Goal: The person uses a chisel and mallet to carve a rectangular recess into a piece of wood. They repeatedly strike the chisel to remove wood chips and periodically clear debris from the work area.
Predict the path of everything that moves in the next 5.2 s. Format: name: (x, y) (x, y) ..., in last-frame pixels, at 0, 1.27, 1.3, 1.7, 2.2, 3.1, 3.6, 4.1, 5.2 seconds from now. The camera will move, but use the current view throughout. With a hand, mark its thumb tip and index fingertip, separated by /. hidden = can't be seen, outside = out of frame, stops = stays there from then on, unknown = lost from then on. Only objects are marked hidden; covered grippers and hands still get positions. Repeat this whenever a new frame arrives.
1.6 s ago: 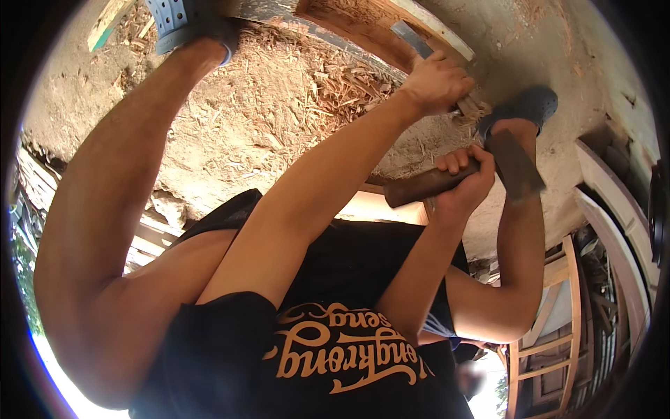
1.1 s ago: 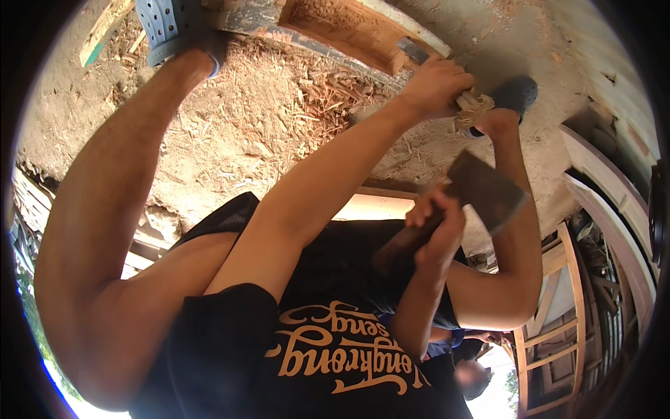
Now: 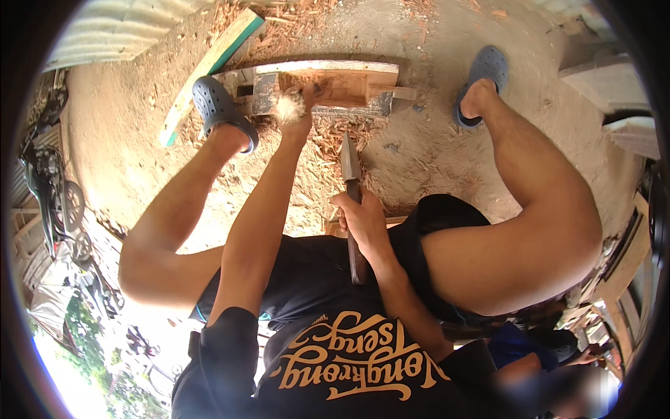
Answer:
steel chisel with frayed wooden handle: (297, 102) (319, 101) (320, 100) (374, 115) (399, 98) (413, 102) stops
hatchet with dark wooden handle: (353, 197) (369, 195) (370, 197) (374, 195) (421, 188) (469, 152) (457, 165) (470, 148) (447, 149)
left hand: (321, 89)/(320, 91) (342, 96)/(335, 91) (343, 98)/(335, 92) (388, 120)/(380, 108) (403, 101)/(398, 93) (414, 103)/(408, 94) (420, 98)/(414, 90) (416, 101)/(410, 93) (420, 101)/(416, 95)
right hand: (343, 197)/(349, 203) (351, 195)/(356, 202) (351, 197)/(357, 202) (358, 192)/(361, 200) (413, 171)/(413, 177) (457, 135)/(459, 127) (442, 157)/(445, 150) (470, 116)/(463, 127) (437, 127)/(440, 138)

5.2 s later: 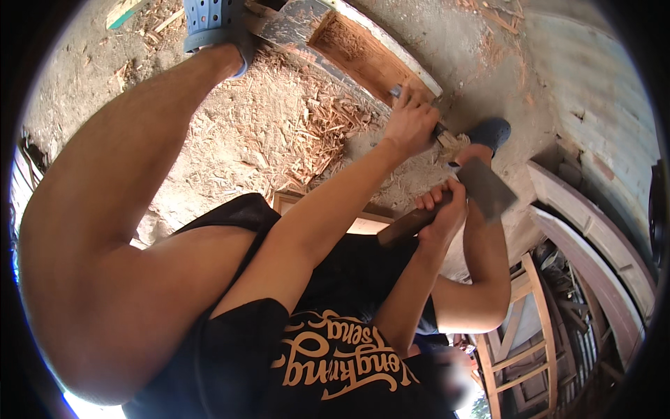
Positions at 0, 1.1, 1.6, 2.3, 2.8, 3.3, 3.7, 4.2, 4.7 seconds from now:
hatchet with dark wooden handle: (448, 201) (447, 208) (450, 202) (465, 211) (461, 204) (446, 205) (458, 209) (459, 202) (445, 189)
left hand: (433, 128)/(434, 122) (446, 145)/(446, 137) (439, 145)/(440, 138) (446, 138)/(444, 131) (443, 142)/(445, 133) (436, 143)/(437, 136) (442, 138)/(443, 131) stops
right hand: (451, 179)/(446, 187) (444, 186)/(441, 191) (454, 179)/(449, 189) (471, 186)/(464, 193) (456, 176)/(449, 185) (446, 181)/(441, 189) (461, 188)/(455, 190) (460, 179)/(455, 179) (448, 170)/(443, 173)

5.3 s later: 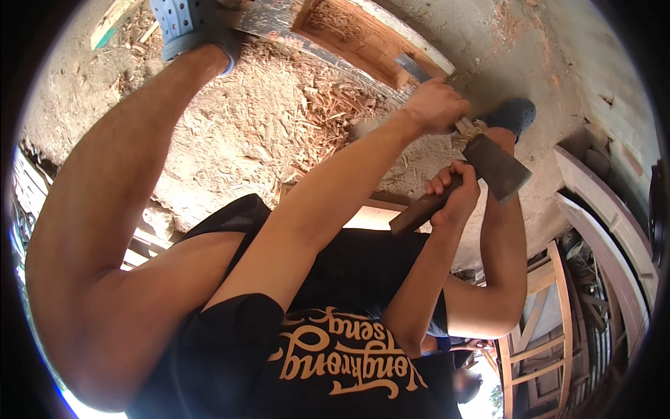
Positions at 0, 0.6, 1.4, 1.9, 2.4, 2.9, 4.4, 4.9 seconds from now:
steel chisel with frayed wooden handle: (438, 97) (442, 94) (439, 97) (434, 98) (430, 95) (420, 85) (442, 100) (434, 98)
left hand: (453, 122)/(455, 116) (457, 120)/(459, 115) (458, 118)/(457, 113) (456, 120)/(456, 115) (452, 119)/(452, 114) (440, 111)/(441, 105) (460, 124)/(459, 114) (455, 122)/(455, 116)
right hand: (464, 166)/(460, 173) (466, 160)/(463, 168) (455, 157)/(453, 158) (478, 165)/(474, 169) (467, 156)/(464, 163) (470, 155)/(464, 160) (477, 162)/(472, 165) (479, 171)/(471, 173)

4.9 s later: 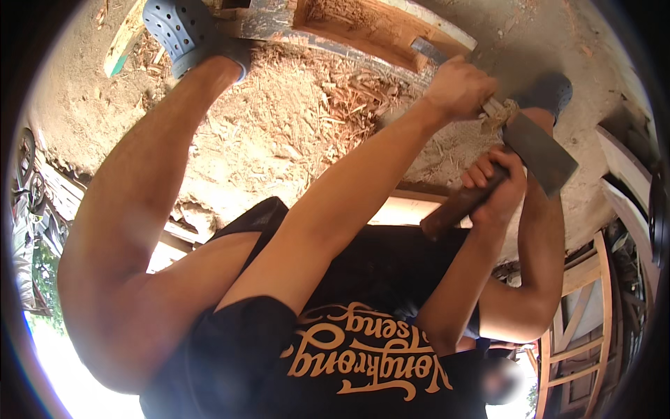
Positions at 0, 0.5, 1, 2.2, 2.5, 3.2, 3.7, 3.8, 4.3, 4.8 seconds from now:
steel chisel with frayed wooden handle: (460, 80) (443, 75) (467, 78) (457, 85) (456, 85) (456, 84) (445, 72) (448, 75) (462, 103) (393, 26)
hatchet with dark wooden handle: (497, 176) (476, 164) (520, 199) (489, 177) (503, 185) (504, 181) (495, 179) (499, 186) (445, 233) (398, 202)
left hand: (486, 104)/(484, 97) (475, 96)/(475, 93) (490, 96)/(488, 93) (484, 103)/(479, 101) (477, 109)/(480, 100) (478, 103)/(477, 99) (470, 95)/(469, 88) (479, 101)/(477, 94) (477, 124)/(483, 116) (422, 20)/(417, 19)
right hand: (514, 159)/(505, 161) (479, 143)/(477, 144) (525, 177)/(520, 176) (493, 160)/(492, 156) (500, 165)/(495, 163) (503, 160)/(500, 157) (495, 162)/(492, 159) (503, 172)/(501, 168) (437, 220)/(435, 210) (381, 191)/(384, 199)

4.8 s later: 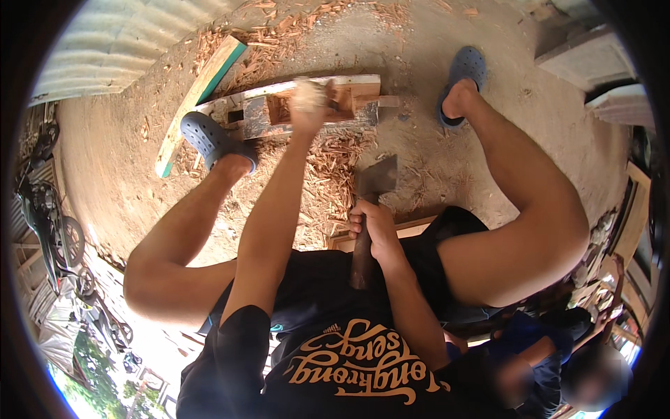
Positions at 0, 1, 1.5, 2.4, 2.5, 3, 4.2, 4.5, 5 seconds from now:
steel chisel with frayed wooden handle: (312, 100) (310, 101) (296, 103) (333, 110) (355, 118) (299, 100) (369, 117) (373, 116) (374, 111)
hatchet with dark wooden handle: (370, 212) (345, 206) (347, 205) (348, 206) (352, 209) (350, 204) (404, 189) (433, 174) (415, 160)
left hand: (323, 86)/(323, 87) (320, 86)/(322, 90) (312, 90)/(306, 91) (348, 105)/(344, 98) (367, 123)/(362, 102) (316, 90)/(308, 84) (392, 119)/(383, 106) (393, 111)/(386, 108) (393, 105)/(387, 101)
right hand: (352, 208)/(358, 214) (329, 200)/(332, 209) (333, 199)/(335, 208) (336, 201)/(340, 209) (337, 200)/(342, 211) (337, 195)/(339, 206) (396, 171)/(395, 178) (427, 155)/(425, 162) (403, 146)/(404, 156)

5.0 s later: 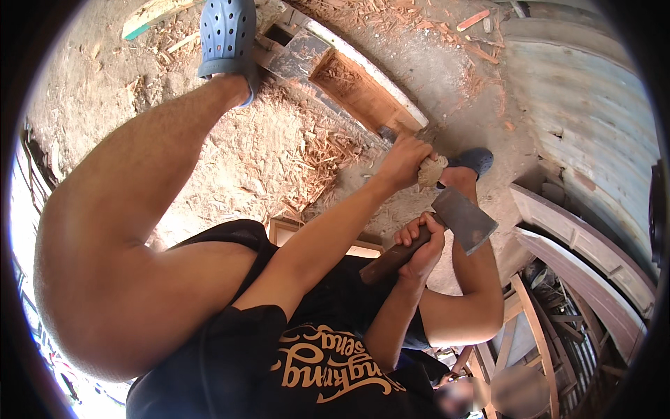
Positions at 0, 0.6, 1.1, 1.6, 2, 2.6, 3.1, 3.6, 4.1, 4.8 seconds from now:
steel chisel with frayed wooden handle: (410, 154) (418, 145) (424, 142) (419, 151) (420, 146) (416, 145) (416, 152) (415, 153) stops
hatchet with dark wooden handle: (431, 234) (435, 231) (438, 233) (433, 229) (433, 229) (441, 230) (435, 210) (441, 220) (426, 214) (447, 232)
left hand: (428, 164)/(429, 158) (438, 157)/(434, 138) (442, 161)/(451, 145) (441, 167)/(443, 147) (440, 164)/(439, 143) (439, 162)/(438, 151) (437, 169)/(436, 158) (434, 172)/(434, 160) (431, 169)/(434, 159) (437, 178)/(436, 167)
right hand: (432, 218)/(424, 222) (438, 215)/(428, 219) (443, 218)/(436, 221) (436, 214)/(428, 217) (438, 213)/(430, 216) (448, 213)/(440, 215) (437, 186)/(430, 195) (443, 198)/(435, 205) (433, 197)/(428, 204) (449, 208)/(443, 215)

